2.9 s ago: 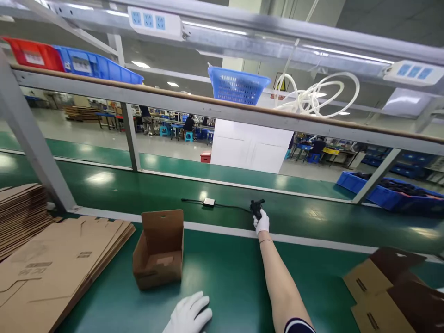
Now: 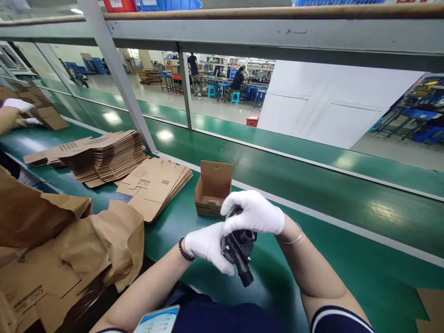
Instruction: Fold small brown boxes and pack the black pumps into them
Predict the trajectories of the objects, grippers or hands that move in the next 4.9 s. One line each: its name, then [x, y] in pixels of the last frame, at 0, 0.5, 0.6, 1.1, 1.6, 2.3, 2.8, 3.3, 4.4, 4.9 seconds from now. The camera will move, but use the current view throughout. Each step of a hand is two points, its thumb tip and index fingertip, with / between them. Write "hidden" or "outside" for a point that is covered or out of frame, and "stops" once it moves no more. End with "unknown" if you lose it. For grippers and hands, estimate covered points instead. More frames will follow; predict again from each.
black pump with cable: [238, 248] [221, 220] [221, 216] [281, 209] [214, 193] [221, 204] hidden hidden [229, 208] [229, 206]
small brown cardboard box: [213, 191] [213, 191] [213, 191] [213, 191] [205, 201] [217, 204] [214, 203] [216, 206] [224, 196] [223, 195]
left hand: [235, 273]/[242, 261] [230, 232]/[223, 198] [234, 229]/[223, 194] [203, 207]/[190, 168] [213, 226]/[204, 180] [219, 231]/[205, 186] [219, 231]/[206, 187] [220, 230]/[207, 187] [217, 215]/[222, 209] [218, 216]/[222, 210]
right hand: [218, 231]/[227, 217] [219, 241]/[217, 200] [218, 234]/[219, 196] [301, 200]/[275, 178] [221, 197]/[215, 183] [218, 204]/[214, 201] unknown

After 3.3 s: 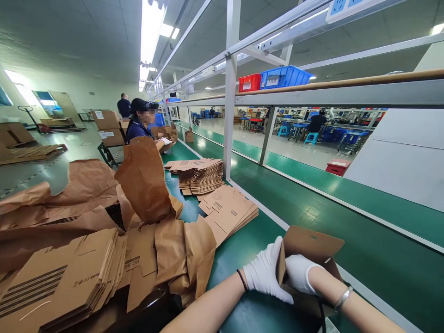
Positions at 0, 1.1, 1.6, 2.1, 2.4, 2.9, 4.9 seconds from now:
black pump with cable: hidden [308, 280] [317, 281] [315, 275] [310, 267] [296, 270] [299, 259]
small brown cardboard box: [307, 276] [344, 278] [336, 273] [332, 267] [335, 271] [342, 273] [355, 276]
left hand: [294, 307]/[279, 233] [291, 281]/[298, 275] [292, 283]/[298, 277] [304, 286]/[301, 277] [297, 281]/[305, 274] [292, 265]/[290, 266] unknown
right hand: [284, 280]/[280, 277] outside outside/[434, 291] [330, 277]/[327, 261] [312, 256]/[319, 257] [299, 265]/[298, 261] [305, 267]/[298, 263]

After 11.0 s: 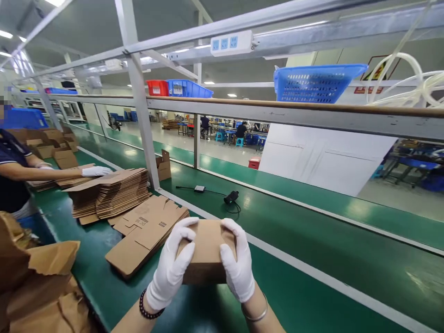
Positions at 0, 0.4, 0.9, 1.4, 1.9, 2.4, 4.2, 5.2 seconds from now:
small brown cardboard box: [207, 251] [213, 251] [215, 250] [183, 223] [187, 228] [194, 235] [197, 226] [197, 226]
black pump with cable: [414, 282] [414, 282] [414, 282] [414, 282] [414, 282] [414, 282] [333, 245] [299, 247]
left hand: [197, 240]/[197, 240] [193, 240]/[206, 244] [212, 280]/[200, 221] [141, 220]/[151, 208] [148, 221]/[158, 210] [160, 227]/[168, 215] unknown
right hand: [227, 244]/[226, 231] [230, 244]/[223, 251] [235, 259]/[229, 242] [234, 227]/[232, 217] [232, 240]/[229, 227] [235, 251]/[234, 236] [278, 230]/[283, 229] [301, 246]/[298, 254]

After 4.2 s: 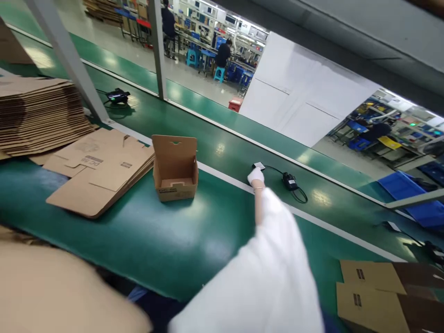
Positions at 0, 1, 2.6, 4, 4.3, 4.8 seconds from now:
black pump with cable: [290, 181] [267, 184] [231, 221] [185, 217] [207, 239] [181, 207]
right hand: [248, 171]/[252, 170] [266, 183]/[262, 188] [213, 227]/[226, 201] [233, 229]/[231, 228] [195, 217]/[211, 203] [191, 216]/[194, 187]

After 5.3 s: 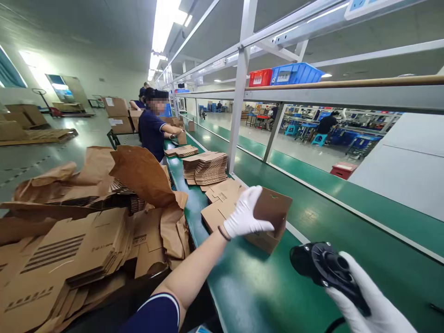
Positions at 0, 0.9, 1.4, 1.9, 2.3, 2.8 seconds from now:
small brown cardboard box: [267, 220] [294, 245] [296, 247] [296, 245] [304, 240] [297, 238]
black pump with cable: [323, 265] [298, 237] [301, 254] [298, 258] [316, 265] [308, 265]
left hand: [274, 230]/[263, 190] [279, 266]/[274, 216] [287, 269]/[287, 223] [283, 268]/[280, 220] [296, 269]/[321, 251] [297, 268]/[292, 260]
right hand: [329, 283]/[336, 251] [304, 241]/[292, 221] [296, 256]/[283, 242] [287, 257]/[282, 255] [325, 297]/[339, 312] outside/[338, 328]

